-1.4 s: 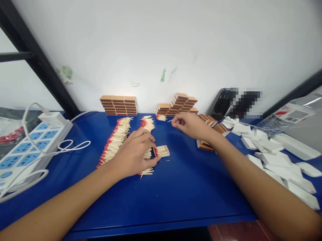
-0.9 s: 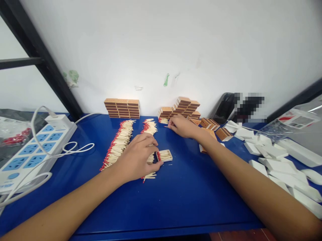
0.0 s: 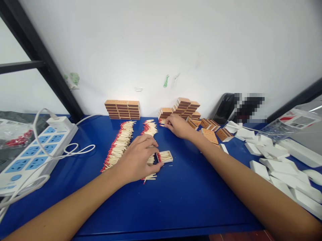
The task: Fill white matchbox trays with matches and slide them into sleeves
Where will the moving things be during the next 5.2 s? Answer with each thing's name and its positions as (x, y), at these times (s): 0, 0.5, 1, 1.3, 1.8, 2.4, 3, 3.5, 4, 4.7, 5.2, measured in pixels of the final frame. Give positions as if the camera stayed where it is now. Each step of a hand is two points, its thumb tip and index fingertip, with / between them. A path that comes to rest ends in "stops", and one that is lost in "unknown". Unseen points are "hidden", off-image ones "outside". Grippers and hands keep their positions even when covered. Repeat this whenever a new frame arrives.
red-tipped wooden match: (164, 126) (164, 128) (167, 133) (161, 149) hidden hidden hidden hidden hidden hidden hidden
small bunch of red-tipped matches: hidden hidden hidden hidden hidden (166, 126) (164, 128) (168, 132) (168, 133) (167, 133) (167, 143)
right hand: (165, 125)/(166, 126) (166, 127)/(167, 130) (170, 131)/(172, 135) (166, 148)/(168, 152) (170, 128)/(168, 130) (166, 127)/(165, 125) (166, 127)/(166, 129) (171, 131)/(172, 134) (173, 133)/(175, 135) (171, 132)/(171, 134) (172, 141)/(174, 144)

